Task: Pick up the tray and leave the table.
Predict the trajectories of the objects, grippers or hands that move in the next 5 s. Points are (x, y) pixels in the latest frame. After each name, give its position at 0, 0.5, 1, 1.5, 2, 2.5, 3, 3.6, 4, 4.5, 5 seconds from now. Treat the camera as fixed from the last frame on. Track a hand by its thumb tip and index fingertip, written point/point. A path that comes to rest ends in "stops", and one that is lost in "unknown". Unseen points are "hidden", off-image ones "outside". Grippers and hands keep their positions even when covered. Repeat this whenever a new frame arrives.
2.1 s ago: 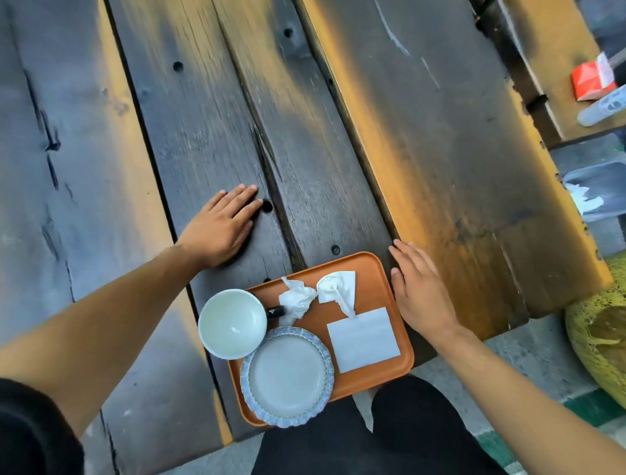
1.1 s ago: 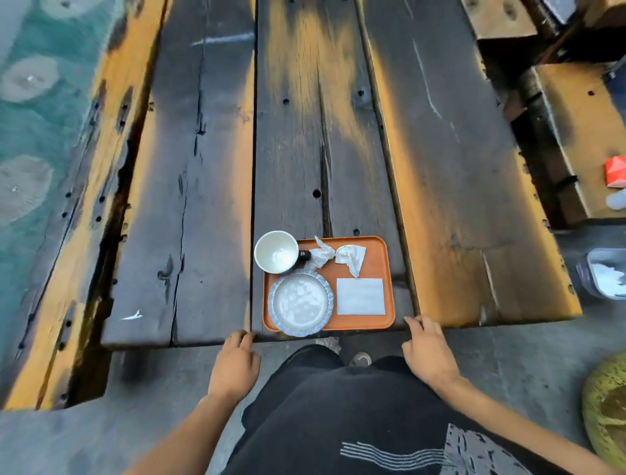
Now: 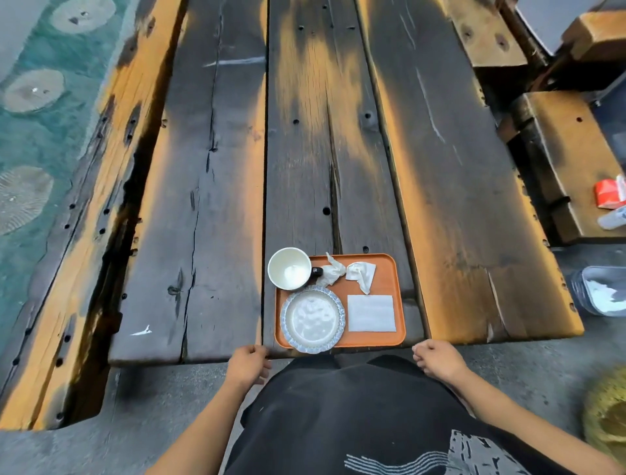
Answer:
orange tray with cup, plate and napkins: (338, 301) (338, 301) (339, 301) (340, 299) (339, 300) (338, 298) (335, 296) (326, 298) (321, 304) (316, 320) (290, 359)
left hand: (261, 349)/(266, 357) (263, 300)/(267, 305) (273, 293)/(276, 296) (280, 294)/(275, 297) (277, 292)/(275, 297) (275, 293)/(274, 298) (268, 289)/(265, 298) (256, 297)/(254, 305) (251, 314)/(247, 322) (246, 355)/(244, 370) (225, 424)/(226, 440)
right hand: (417, 351)/(415, 363) (408, 300)/(406, 299) (396, 287)/(397, 288) (394, 286)/(397, 291) (394, 286)/(397, 291) (393, 284)/(396, 288) (391, 281)/(394, 286) (381, 278)/(385, 283) (373, 275)/(377, 282) (356, 275)/(363, 283) (321, 299)/(331, 304)

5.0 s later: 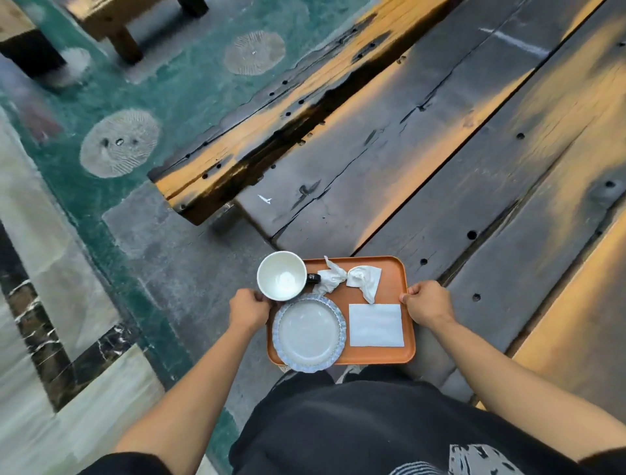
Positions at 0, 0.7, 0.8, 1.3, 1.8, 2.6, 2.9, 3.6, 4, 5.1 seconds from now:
orange tray with cup, plate and napkins: (340, 310) (250, 311) (239, 310) (182, 301) (142, 281) (82, 227) (48, 210) (7, 173) outside outside
left hand: (265, 303)/(259, 313) (180, 324)/(177, 332) (169, 325)/(163, 333) (117, 334)/(108, 342) (82, 321)/(81, 329) (25, 268)/(25, 270) outside outside outside outside
right hand: (402, 295)/(407, 306) (305, 281)/(310, 287) (292, 278)/(296, 284) (230, 260)/(233, 266) (179, 234)/(182, 238) (113, 186)/(117, 188) (85, 174)/(88, 176) (43, 140)/(44, 142) (32, 112)/(33, 112) (10, 64)/(6, 61)

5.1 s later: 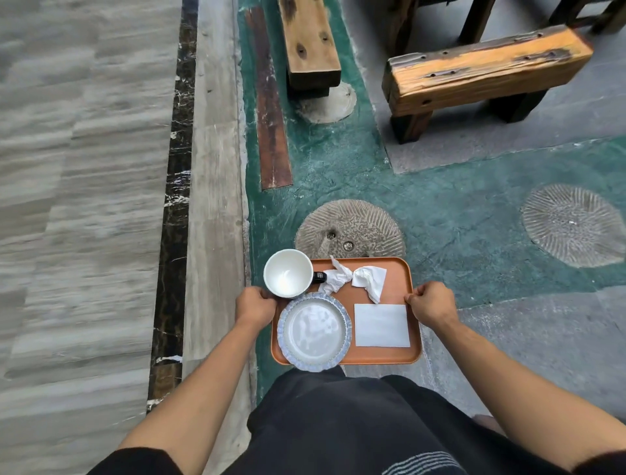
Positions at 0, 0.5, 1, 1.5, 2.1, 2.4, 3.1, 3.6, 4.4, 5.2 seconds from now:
orange tray with cup, plate and napkins: (345, 310) (331, 246) (341, 176) (353, 128) (340, 80) (336, 58) (350, 23) outside outside outside
left hand: (273, 303)/(273, 307) (265, 233)/(266, 234) (281, 173)/(280, 175) (295, 125)/(296, 128) (290, 76)/(290, 79) (287, 54)/(288, 51) (306, 21)/(305, 19) outside outside outside
right hand: (408, 297)/(415, 307) (389, 237)/(393, 245) (392, 165)/(395, 172) (402, 115)/(405, 121) (385, 76)/(387, 80) (379, 56)/(380, 58) (389, 18)/(390, 18) outside outside outside

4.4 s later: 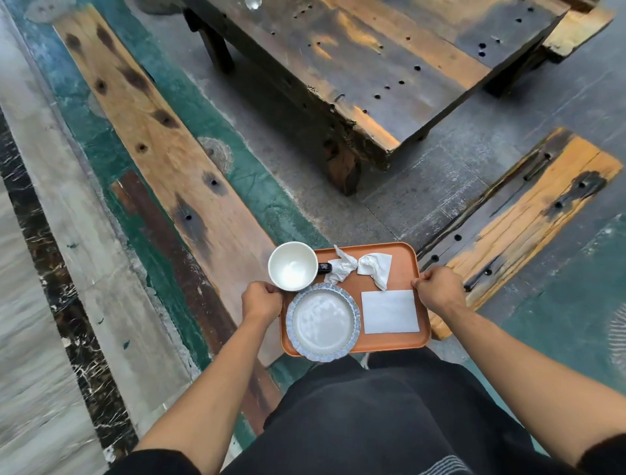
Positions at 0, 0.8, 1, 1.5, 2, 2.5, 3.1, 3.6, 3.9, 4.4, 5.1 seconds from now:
orange tray with cup, plate and napkins: (353, 299) (376, 211) (373, 194) (355, 147) (354, 122) (372, 102) (375, 92) (375, 102) stops
left hand: (277, 295)/(279, 301) (307, 206)/(306, 212) (308, 186)/(304, 192) (297, 125)/(292, 128) (305, 96)/(301, 89) (324, 75)/(322, 70) (339, 61)/(337, 56) (344, 69)/(343, 64) (345, 69)/(345, 66) (346, 72)/(346, 71) (344, 67)/(341, 73)
right hand: (414, 280)/(418, 289) (434, 194)/(438, 202) (431, 178)/(435, 184) (408, 141)/(408, 147) (405, 129)/(404, 134) (423, 108)/(421, 110) (420, 105)/(417, 107) (414, 119)/(412, 123) (416, 121)/(414, 125) (418, 123)/(415, 126) (411, 121)/(414, 131)

